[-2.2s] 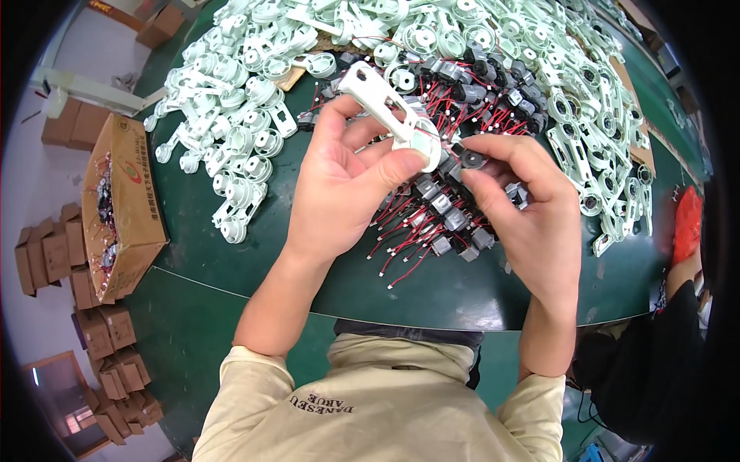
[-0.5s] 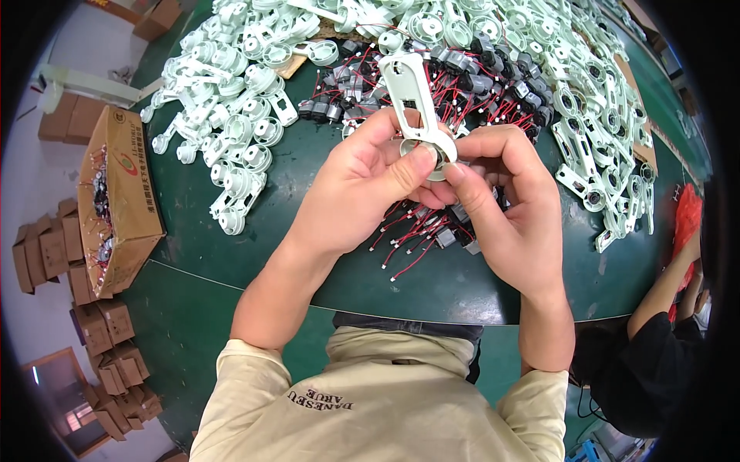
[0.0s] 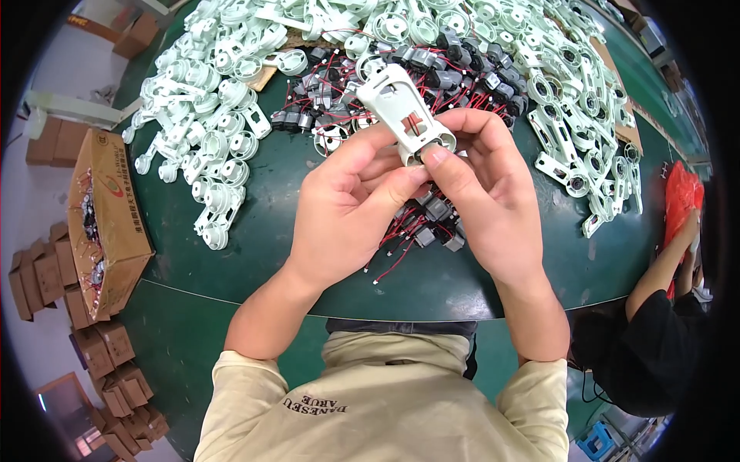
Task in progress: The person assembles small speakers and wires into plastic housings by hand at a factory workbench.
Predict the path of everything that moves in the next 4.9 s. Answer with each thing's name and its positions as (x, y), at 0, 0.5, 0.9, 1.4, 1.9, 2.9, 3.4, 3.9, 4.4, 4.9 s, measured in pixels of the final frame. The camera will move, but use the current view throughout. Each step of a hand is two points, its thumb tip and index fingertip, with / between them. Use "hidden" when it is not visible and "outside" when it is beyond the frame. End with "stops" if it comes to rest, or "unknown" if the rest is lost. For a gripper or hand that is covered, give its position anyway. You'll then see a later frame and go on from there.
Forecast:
pale green plastic housing: (405, 115) (415, 101) (415, 115) (571, 77) hidden hidden hidden hidden hidden hidden
pale green plastic housing: (222, 219) (222, 219) (222, 219) (222, 219) (222, 219) (274, 127) (331, 78) (396, 103) (402, 111) (402, 115)
small motor-like speaker with wires: hidden hidden hidden hidden hidden (416, 193) (439, 162) (487, 178) stops
left hand: (416, 172)/(416, 123) (398, 164)/(395, 117) (418, 179)/(404, 136) (253, 99)/(241, 90) (201, 162)/(195, 159) (287, 184)/(298, 130) (330, 103)/(354, 73) (388, 138)/(408, 102) (401, 156)/(404, 107) (415, 166)/(405, 113)
right hand: (434, 149)/(439, 125) (435, 154)/(436, 121) (421, 162)/(428, 134) (577, 94)/(588, 81) (417, 247)/(420, 229) (421, 234)/(413, 218) (474, 116)/(455, 122) (447, 149)/(457, 147) (442, 151)/(455, 155) (439, 156)/(445, 137)

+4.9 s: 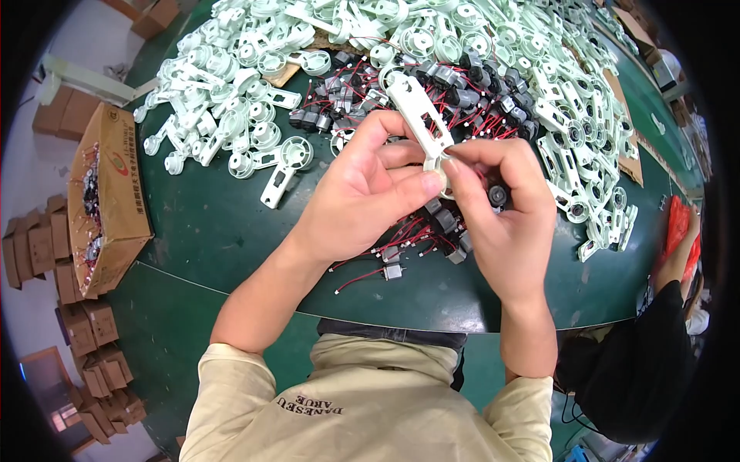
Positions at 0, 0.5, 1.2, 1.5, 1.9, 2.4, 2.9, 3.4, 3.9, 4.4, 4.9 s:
pale green plastic housing: (425, 129) (410, 108) (439, 136) (437, 129) (435, 127) (421, 115) (396, 122) (421, 119) (453, 144) (442, 124) (437, 141)
small motor-like speaker with wires: (497, 195) (468, 155) (455, 163) (451, 161) (457, 164) (444, 158) (417, 162) (438, 156) (441, 161) (444, 165) (433, 184)
left hand: (432, 178)/(427, 127) (416, 153)/(396, 98) (430, 178)/(425, 141) (426, 179)/(427, 140) (428, 183)/(429, 144) (429, 174)/(429, 138) (418, 173)/(419, 132) (432, 171)/(432, 130) (436, 190)/(442, 153) (440, 187)/(438, 139) (447, 205)/(417, 167)
right hand: (454, 171)/(463, 154) (467, 172)/(477, 142) (459, 175)/(465, 151) (453, 180)/(465, 149) (454, 184)/(462, 152) (445, 178)/(456, 149) (446, 177)/(446, 156) (447, 161)/(450, 141) (450, 163)/(459, 147) (449, 172)/(454, 139) (438, 185)/(444, 158)

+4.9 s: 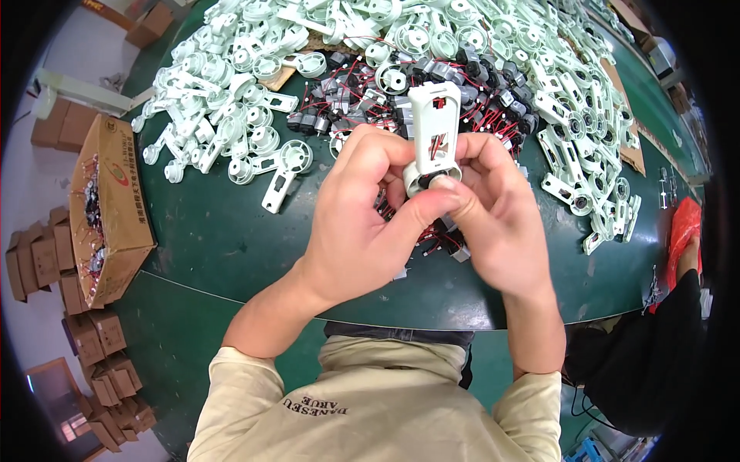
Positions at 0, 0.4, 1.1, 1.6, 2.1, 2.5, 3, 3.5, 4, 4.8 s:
pale green plastic housing: (284, 177) (284, 163) (332, 101) (440, 132) (419, 125) (423, 123) (427, 121) (416, 128) (427, 140) (379, 111)
small motor-like speaker with wires: hidden hidden (431, 197) (462, 201) (482, 201) (497, 200) (499, 202) (496, 190) (481, 184) (459, 174)
left hand: (448, 201)/(416, 164) (306, 164)/(274, 132) (301, 104)/(318, 61) (430, 193)/(418, 121) (408, 154)/(418, 129) (405, 154)/(418, 113) (419, 164)/(422, 115) (421, 180)/(418, 116) (431, 186)/(427, 123) (392, 151)/(381, 107)
right hand: (438, 181)/(442, 154) (516, 136)/(518, 116) (446, 173)/(442, 165) (465, 159)/(458, 153) (453, 166)/(464, 158) (459, 167)/(474, 168) (464, 166)/(476, 169) (461, 166)/(470, 167) (457, 167)/(464, 162) (446, 181)/(457, 149)

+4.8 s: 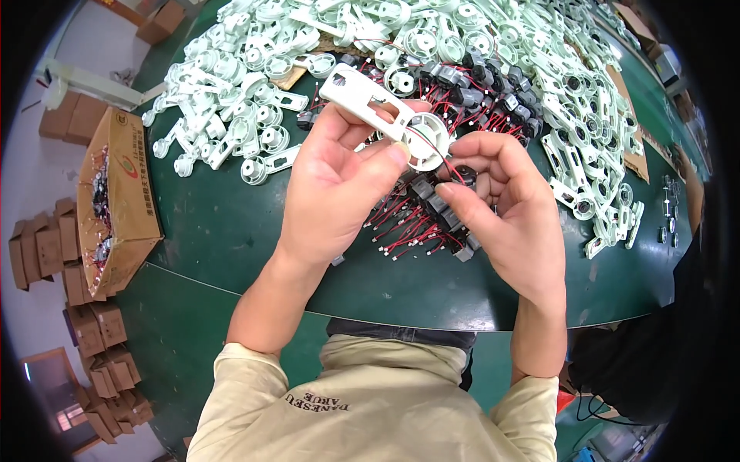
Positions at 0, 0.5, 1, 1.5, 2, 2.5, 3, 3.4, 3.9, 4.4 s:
pale green plastic housing: (387, 113) (413, 123) (433, 118) (402, 122) (415, 120) (454, 144) (434, 111) (443, 127) (555, 123) hidden
small motor-like speaker with wires: (462, 177) (457, 164) (447, 161) (418, 158) (433, 155) (437, 155) (443, 155) (441, 169) hidden hidden
pale green plastic housing: (272, 164) (272, 164) (272, 164) (272, 164) (272, 164) (272, 164) (272, 164) (272, 164) (272, 164) (294, 135)
small motor-like speaker with wires: (325, 259) (325, 259) (325, 259) (325, 259) (325, 259) (325, 259) (325, 259) (325, 259) (325, 259) (347, 254)
left hand: (398, 152)/(389, 110) (419, 167)/(409, 119) (425, 179)/(427, 138) (424, 175)/(425, 126) (427, 171)/(430, 130) (445, 187)/(445, 144) (435, 171)/(429, 125) (447, 186)/(423, 159) (280, 150)/(277, 117) (288, 169)/(269, 143)
right hand: (450, 183)/(461, 152) (452, 185)/(461, 149) (447, 182)/(462, 155) (445, 175)/(446, 154) (459, 159)/(459, 140) (455, 166)/(460, 141) (461, 163)/(456, 131) (448, 171)/(454, 146) (541, 124)/(564, 100) (352, 265)/(341, 247)

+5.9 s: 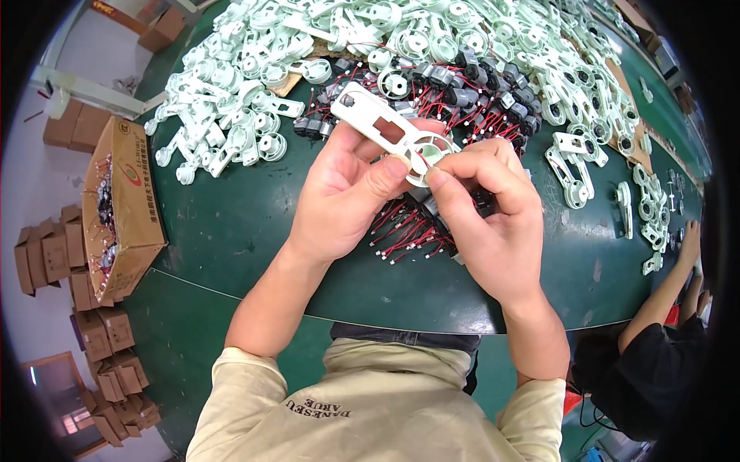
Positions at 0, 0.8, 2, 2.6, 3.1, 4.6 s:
pale green plastic housing: (393, 131) (405, 141) (389, 115) (427, 125) (401, 129) (441, 124)
small motor-like speaker with wires: (481, 201) (487, 200) (450, 171) (444, 163) (421, 165) (436, 167)
left hand: (396, 155)/(401, 109) (415, 175)/(408, 137) (399, 140)/(380, 101) (428, 173)/(430, 141) (425, 170)/(432, 123) (429, 181)/(428, 141)
right hand: (438, 179)/(441, 172) (446, 169)/(453, 163) (448, 185)/(452, 146) (447, 180)/(455, 150) (448, 171)/(448, 143) (438, 170)/(443, 138)

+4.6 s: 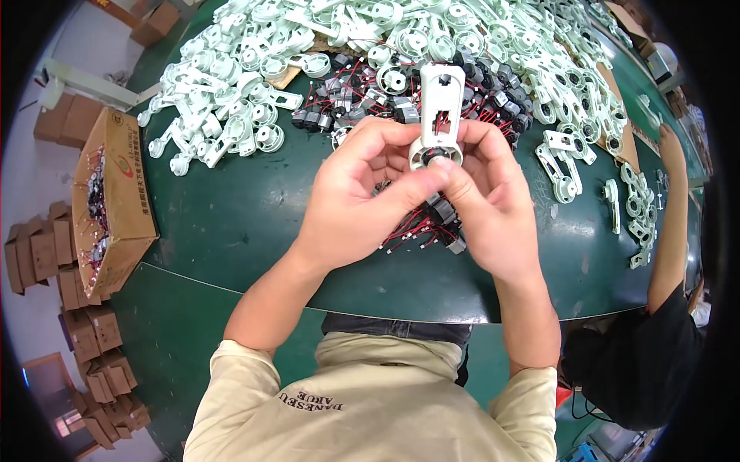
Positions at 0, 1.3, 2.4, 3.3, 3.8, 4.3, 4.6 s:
pale green plastic housing: hidden (284, 145) (427, 111) (417, 116) (415, 120) (401, 123) (369, 107)
small motor-like speaker with wires: hidden (419, 182) hidden (493, 182) (491, 183) (480, 166) (450, 167)
left hand: (428, 172)/(427, 134) (317, 157)/(297, 131) (380, 126)/(399, 100) (418, 159)/(416, 114) (425, 170)/(415, 116) (409, 154)/(407, 129) (384, 135)/(374, 103)
right hand: (437, 161)/(442, 131) (449, 223)/(439, 204) (449, 156)/(441, 146) (453, 160)/(466, 164) (451, 159)/(462, 154) (442, 161)/(450, 141) (444, 174)/(442, 152)

